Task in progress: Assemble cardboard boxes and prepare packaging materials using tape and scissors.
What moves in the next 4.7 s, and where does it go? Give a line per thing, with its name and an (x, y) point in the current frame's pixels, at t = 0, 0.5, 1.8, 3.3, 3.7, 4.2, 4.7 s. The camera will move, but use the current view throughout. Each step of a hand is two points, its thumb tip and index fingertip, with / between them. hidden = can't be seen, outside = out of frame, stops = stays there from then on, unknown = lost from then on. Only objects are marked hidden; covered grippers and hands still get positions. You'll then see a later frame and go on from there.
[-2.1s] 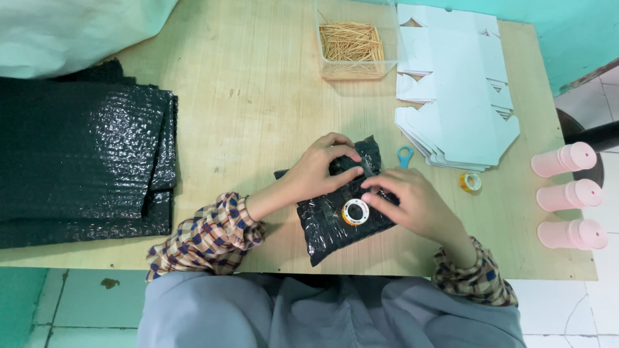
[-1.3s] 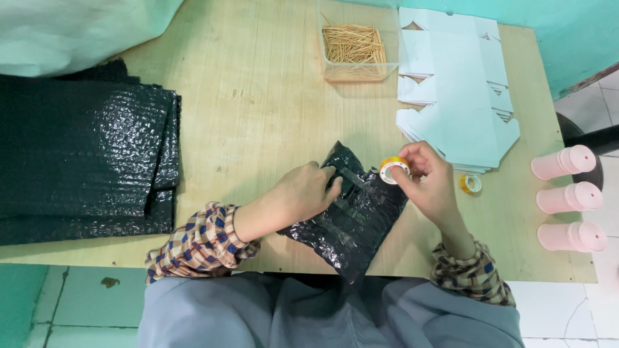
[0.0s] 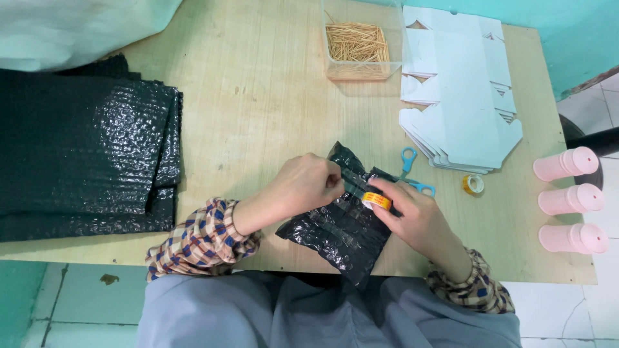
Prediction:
black bubble-wrapped package: (341, 217) (342, 216) (340, 215) (343, 216) (347, 215) (345, 216) (345, 199)
small yellow tape roll: (376, 201) (380, 205) (383, 201) (389, 206) (387, 203) (386, 207) (377, 178)
left hand: (338, 183)/(332, 191) (333, 183)/(329, 187) (338, 178)/(318, 175) (368, 198)/(371, 172) (378, 202)/(384, 193) (370, 222)/(382, 179) (355, 184)/(336, 151)
right hand: (374, 201)/(368, 183) (377, 205)/(368, 197) (376, 205)/(371, 196) (388, 221)/(383, 176) (431, 174)/(428, 162) (419, 188)/(408, 154) (418, 189)/(425, 172)

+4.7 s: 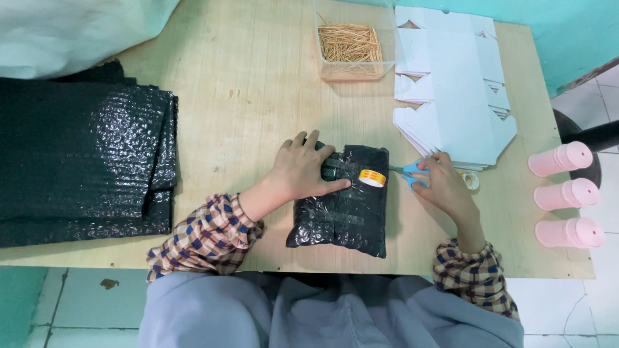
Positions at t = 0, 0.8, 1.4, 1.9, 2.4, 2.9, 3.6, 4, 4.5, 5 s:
black bubble-wrapped package: (340, 199) (328, 173) (320, 177) (320, 188) stops
small yellow tape roll: (372, 178) (341, 152) (342, 138) (322, 143) (328, 142) (334, 129) (336, 130) (337, 129) (325, 99) (331, 115)
blue-handled scissors: (410, 171) (411, 165) (415, 158) (378, 145) (353, 186) (365, 168) (356, 157) (352, 157) (372, 144) (390, 143)
left hand: (350, 185)/(331, 152) (330, 165)/(351, 138) (346, 147)/(346, 132) (329, 153)/(325, 135) (327, 148)/(333, 135) (327, 137)/(341, 114) (331, 141)/(347, 116) (329, 139)/(347, 115) (323, 115)/(330, 81) (333, 125)/(330, 101)
right hand: (414, 189)/(421, 171) (414, 183)/(426, 169) (419, 174)/(395, 180) (373, 163)/(371, 160) (349, 209)/(347, 191) (364, 190)/(358, 184) (365, 177)/(380, 164) (361, 173)/(377, 166) (375, 161)/(401, 160) (402, 149)/(400, 140)

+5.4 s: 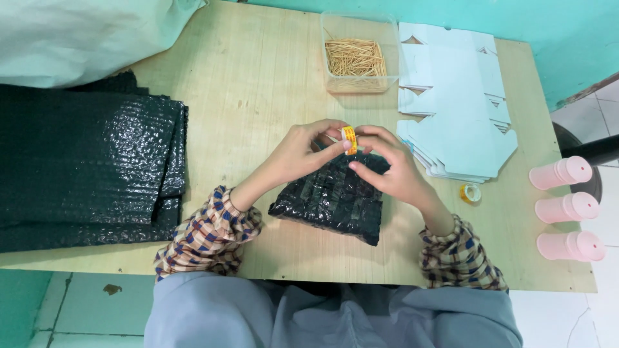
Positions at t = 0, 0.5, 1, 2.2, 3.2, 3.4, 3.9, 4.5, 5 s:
small yellow tape roll: (348, 140) (430, 174) (420, 182) (379, 191) (386, 188) (391, 181) (392, 173) (441, 185) (443, 183)
left hand: (350, 145)/(349, 129) (324, 181)/(328, 158) (328, 158)/(321, 140) (378, 210)/(378, 192) (363, 209)/(365, 212) (365, 200)/(363, 207) (364, 199)/(362, 209) (321, 168)/(323, 145) (296, 174)/(311, 140)
right hand: (351, 168)/(350, 142) (428, 184)/(433, 179) (421, 193)/(423, 184) (393, 201)/(379, 195) (374, 203)/(382, 193) (379, 190)/(384, 187) (385, 178)/(392, 172) (433, 191)/(444, 191) (439, 191)/(443, 190)

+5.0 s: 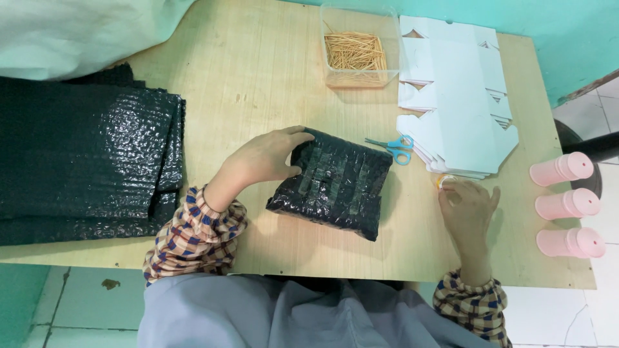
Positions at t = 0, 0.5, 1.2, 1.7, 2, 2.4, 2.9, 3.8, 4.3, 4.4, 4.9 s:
black bubble-wrapped package: (332, 183) (333, 181) (333, 184) (326, 159) (316, 139) (313, 137) (313, 143) (237, 75) (223, 42) (223, 41) (218, 31)
small yellow tape roll: (444, 182) (446, 187) (450, 194) stops
left hand: (296, 172)/(312, 138) (293, 235)/(308, 145) (297, 232)/(285, 151) (300, 168)/(279, 138) (281, 124)/(278, 123) (286, 135)/(265, 105) (293, 162)/(276, 123) (222, 107)/(200, 73) (205, 71)/(187, 57) (203, 68)/(187, 53) (197, 58)/(183, 46)
right hand: (440, 190)/(444, 189) (416, 209)/(425, 183) (362, 236)/(377, 175) (398, 145)/(363, 158) (359, 156)/(355, 147) (371, 147)/(378, 117) (340, 179)/(358, 139) (266, 112)/(271, 75) (249, 78)/(256, 42) (249, 76)/(255, 40) (243, 69)/(251, 33)

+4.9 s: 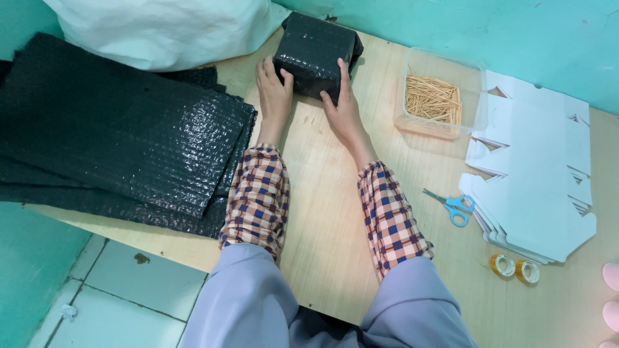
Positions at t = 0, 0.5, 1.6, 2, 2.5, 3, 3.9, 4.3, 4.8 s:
black bubble-wrapped package: (316, 55) (315, 58) (341, 75) stops
white die-cut cardboard box blank: (532, 164) (532, 164) (532, 164) (532, 164) (522, 166) (543, 183) (571, 200) (523, 188) (515, 202)
left hand: (281, 70)/(271, 57) (281, 78)/(259, 57) (391, 226)/(384, 186) (451, 238)/(457, 203) (476, 231)/(490, 205) (489, 233)/(502, 219) (514, 239)/(542, 218) (501, 173)/(517, 187) (505, 262)/(526, 241)
right hand: (322, 90)/(340, 59) (325, 97)/(351, 71) (407, 242)/(435, 215) (469, 248)/(509, 230) (481, 250)/(506, 217) (508, 261)/(519, 237) (568, 271)/(565, 254) (492, 282)/(497, 267) (415, 284)/(435, 257)

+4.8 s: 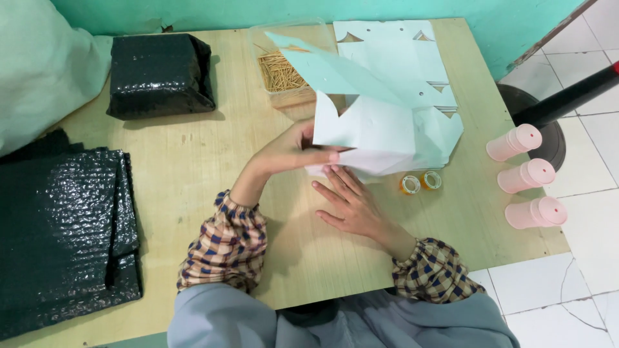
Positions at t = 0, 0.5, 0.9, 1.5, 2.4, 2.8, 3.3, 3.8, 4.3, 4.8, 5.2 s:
white die-cut cardboard box blank: (360, 114) (317, 126) (300, 170) (304, 209) (246, 194) (244, 171) (241, 171) (239, 175) (238, 172) (254, 152) (244, 169)
left hand: (337, 160)/(344, 138) (297, 186)/(318, 187) (240, 186)/(253, 183) (255, 204)/(249, 170) (284, 219)/(284, 215) (277, 177)/(282, 180) (288, 189)/(290, 185) (295, 195)/(294, 194) (255, 235)/(247, 214) (251, 222)/(254, 215) (283, 204)/(285, 212)
right hand: (313, 213)/(312, 185) (342, 182)/(340, 168) (412, 135)/(385, 131) (403, 163)/(389, 157) (378, 148)/(375, 129) (370, 209)/(334, 184) (330, 188)/(333, 181) (323, 188)/(319, 181) (312, 185)/(302, 179) (329, 180)/(321, 175) (320, 187)/(312, 180)

